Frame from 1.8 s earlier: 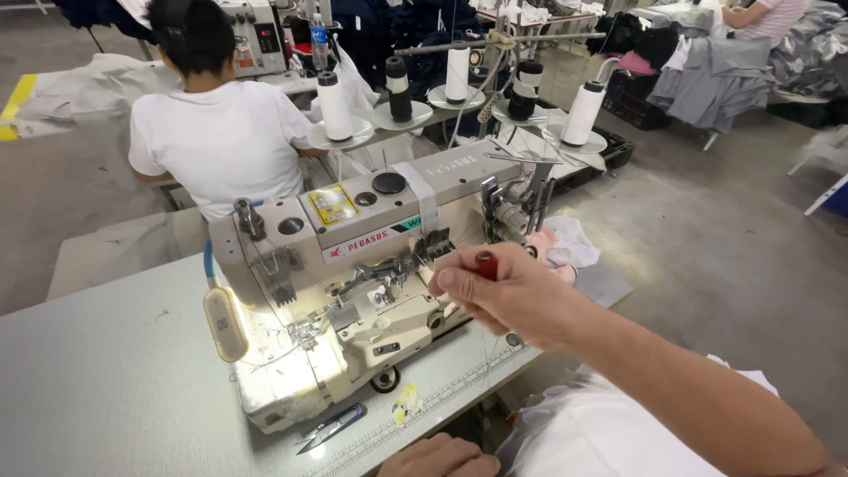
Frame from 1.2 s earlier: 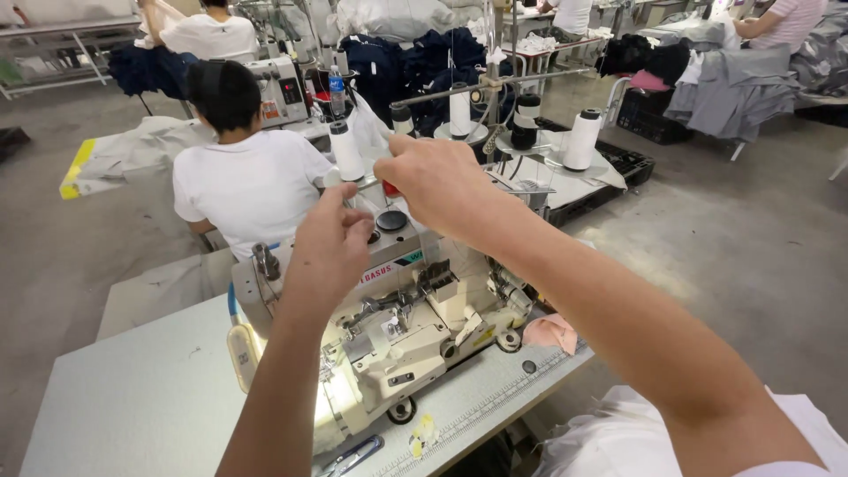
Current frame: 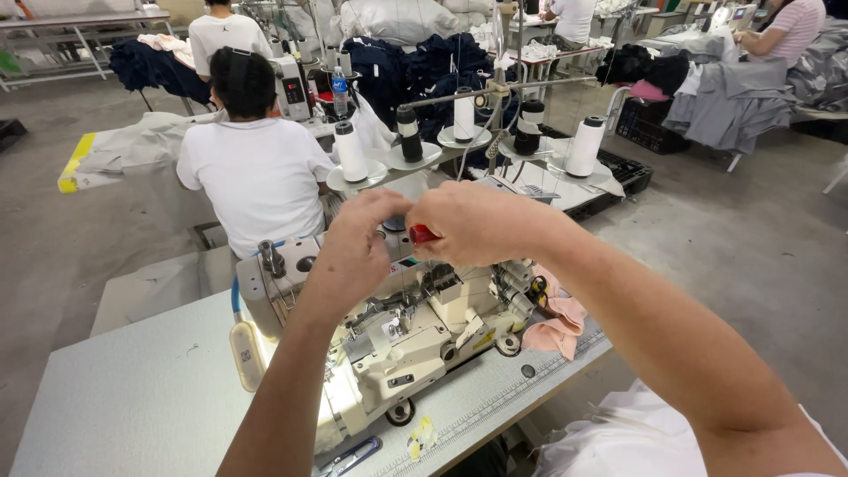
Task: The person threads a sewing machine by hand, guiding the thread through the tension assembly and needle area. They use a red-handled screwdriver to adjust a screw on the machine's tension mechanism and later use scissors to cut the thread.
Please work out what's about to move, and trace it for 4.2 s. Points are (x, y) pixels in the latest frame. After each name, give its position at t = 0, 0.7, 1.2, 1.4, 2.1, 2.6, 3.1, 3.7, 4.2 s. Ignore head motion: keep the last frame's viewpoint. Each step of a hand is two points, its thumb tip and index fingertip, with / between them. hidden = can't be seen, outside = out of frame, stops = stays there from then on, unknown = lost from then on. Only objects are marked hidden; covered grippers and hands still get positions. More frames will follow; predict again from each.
red-handled screwdriver: (423, 235) (410, 201) (414, 184) (392, 151) (402, 212) (409, 253) (416, 299) (471, 366) (522, 286)
white sewing thread: (408, 211) (389, 205) (392, 194) (381, 184) (388, 207) (393, 209) (406, 236) (428, 271) (409, 221)
left hand: (373, 230)/(425, 206) (368, 215)/(381, 198) (385, 212)/(381, 194) (381, 212)/(381, 200) (366, 208)/(384, 197) (391, 202)/(392, 187) (400, 212)/(400, 210) (404, 207)/(402, 218) (403, 209)/(398, 222)
right hand: (418, 255)/(430, 255) (396, 217)/(393, 220) (408, 202)/(409, 213) (386, 163)/(392, 175) (397, 235)/(397, 237) (416, 246)/(404, 229) (435, 291)/(430, 279) (484, 365)/(466, 344) (483, 280)/(456, 271)

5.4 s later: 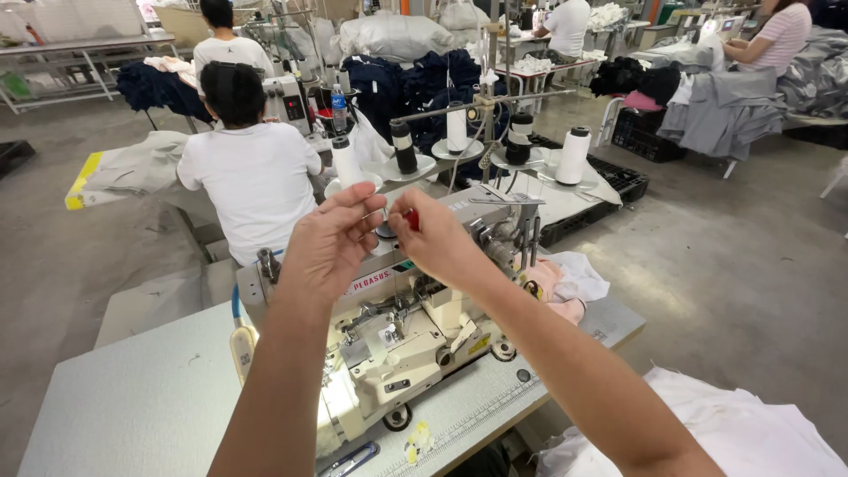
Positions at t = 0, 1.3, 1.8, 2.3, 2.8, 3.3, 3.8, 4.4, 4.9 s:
red-handled screwdriver: (412, 219) (406, 262) (424, 283) (476, 381) (497, 392) (510, 448) outside outside (433, 279)
blue thread snips: (348, 462) (348, 462) (348, 462) (348, 462) (348, 462) (348, 462) (348, 462) outside (419, 255)
white sewing thread: (386, 209) (386, 223) (400, 241) (414, 292) (422, 290) hidden hidden hidden (351, 270)
black sewing thread: hidden hidden hidden (429, 328) (438, 329) (443, 386) hidden hidden hidden
left hand: (363, 212)/(369, 186) (381, 209)/(376, 185) (394, 221)/(395, 204) (394, 213)/(397, 209) (394, 218)/(397, 212) (385, 232)/(377, 275) (382, 326)/(399, 315) (310, 300)/(318, 304) (296, 279)/(307, 289)
right hand: (394, 222)/(391, 226) (413, 270)/(397, 255) (424, 289)/(408, 282) (454, 376)/(431, 383) (470, 385)/(450, 391) (475, 435)/(444, 409) outside/(364, 465) outside (419, 267)/(436, 267)

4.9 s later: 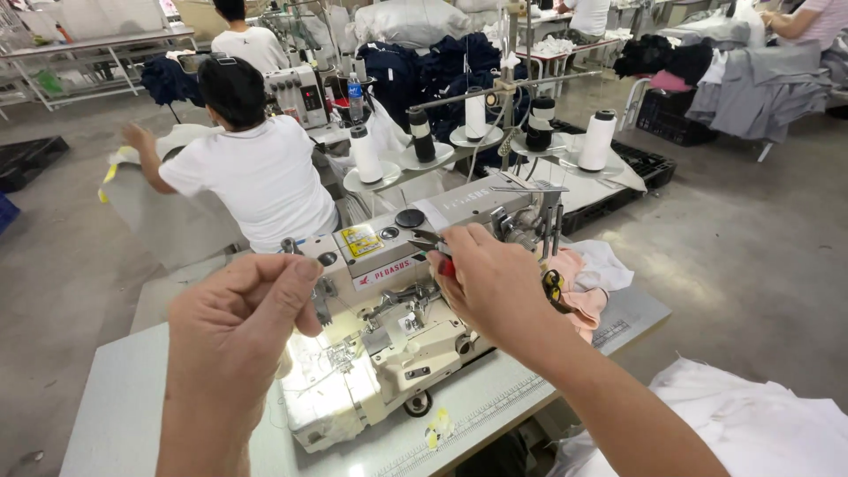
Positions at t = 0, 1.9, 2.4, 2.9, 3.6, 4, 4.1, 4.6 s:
red-handled screwdriver: (447, 268) (407, 183) (410, 183) (432, 435) (436, 408) (377, 376) (382, 385) (399, 449)
blue thread snips: (432, 244) (394, 179) (398, 175) (416, 437) (461, 390) stops
black sewing thread: hidden hidden hidden hidden (356, 393) (229, 474) (228, 475) outside
right hand: (432, 256)/(449, 256) (397, 193)/(404, 196) (399, 206)/(403, 191) (419, 451)/(423, 420) (412, 404)/(402, 398) (355, 387)/(345, 394) (362, 392)/(352, 405) (376, 447)/(368, 461)

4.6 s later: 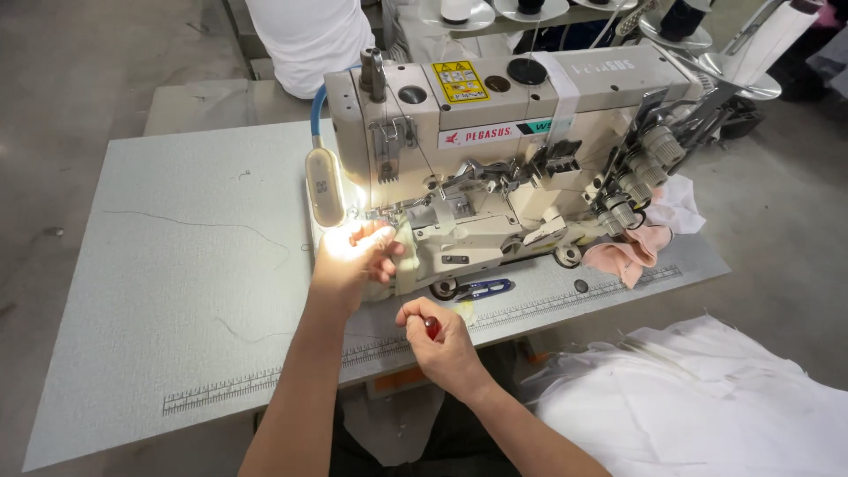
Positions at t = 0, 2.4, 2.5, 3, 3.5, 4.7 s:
red-handled screwdriver: (432, 327) hidden (444, 336) (417, 362) (505, 329) (625, 271)
left hand: (391, 229)/(392, 232) (421, 207)/(424, 243) (403, 227)/(401, 255) (386, 247)/(388, 242) (380, 248)/(387, 242) (370, 260)/(378, 255)

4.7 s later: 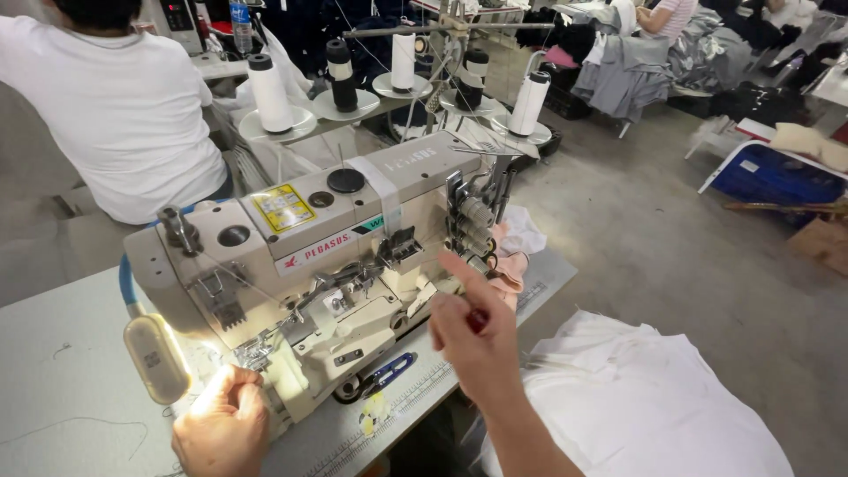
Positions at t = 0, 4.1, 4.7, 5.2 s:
red-handled screwdriver: (476, 321) (380, 401) (487, 411) (495, 400)
white sewing thread: hidden (303, 397) (289, 421) (289, 421)
left hand: (247, 389)/(256, 380) outside (226, 374)/(220, 365) (144, 400)/(156, 379)
right hand: (438, 300)/(440, 253) (328, 421)/(313, 428) (445, 414)/(439, 414) (461, 399)/(458, 394)

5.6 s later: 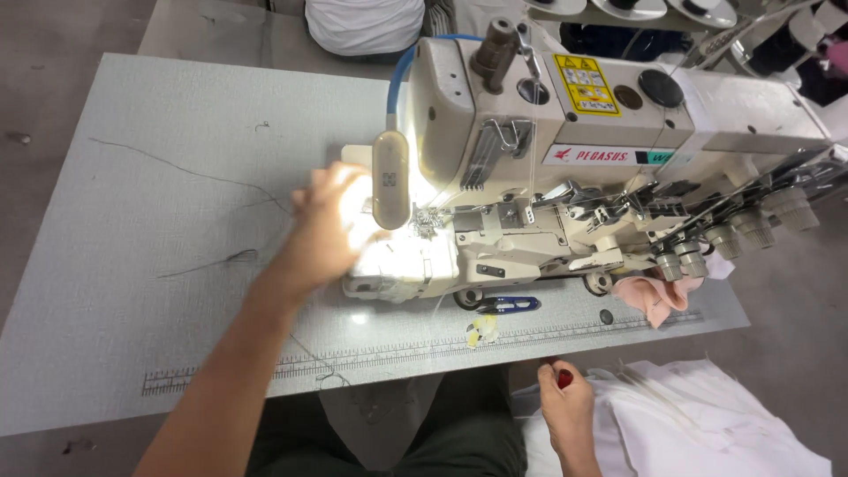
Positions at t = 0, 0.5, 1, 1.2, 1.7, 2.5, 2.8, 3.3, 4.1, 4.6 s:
red-handled screwdriver: (564, 379) (484, 381) (344, 329) (288, 309) (296, 309) stops
white sewing thread: (437, 307) (437, 307) (437, 307) (437, 307) (482, 226) (472, 223) (474, 223) (450, 266) (476, 246) (490, 243)
black sewing thread: (318, 363) (302, 317) (271, 283) (258, 269) stops
left hand: (371, 222)/(367, 198) (285, 223)/(299, 229) unknown
right hand: (546, 368)/(558, 383) (488, 382)/(484, 347) (291, 318)/(278, 280) (308, 336)/(289, 319) (488, 240)/(481, 225) (478, 226)/(474, 226) (489, 238)/(485, 241) (457, 280)/(449, 293) (487, 235)/(479, 226) (500, 223)/(507, 223)

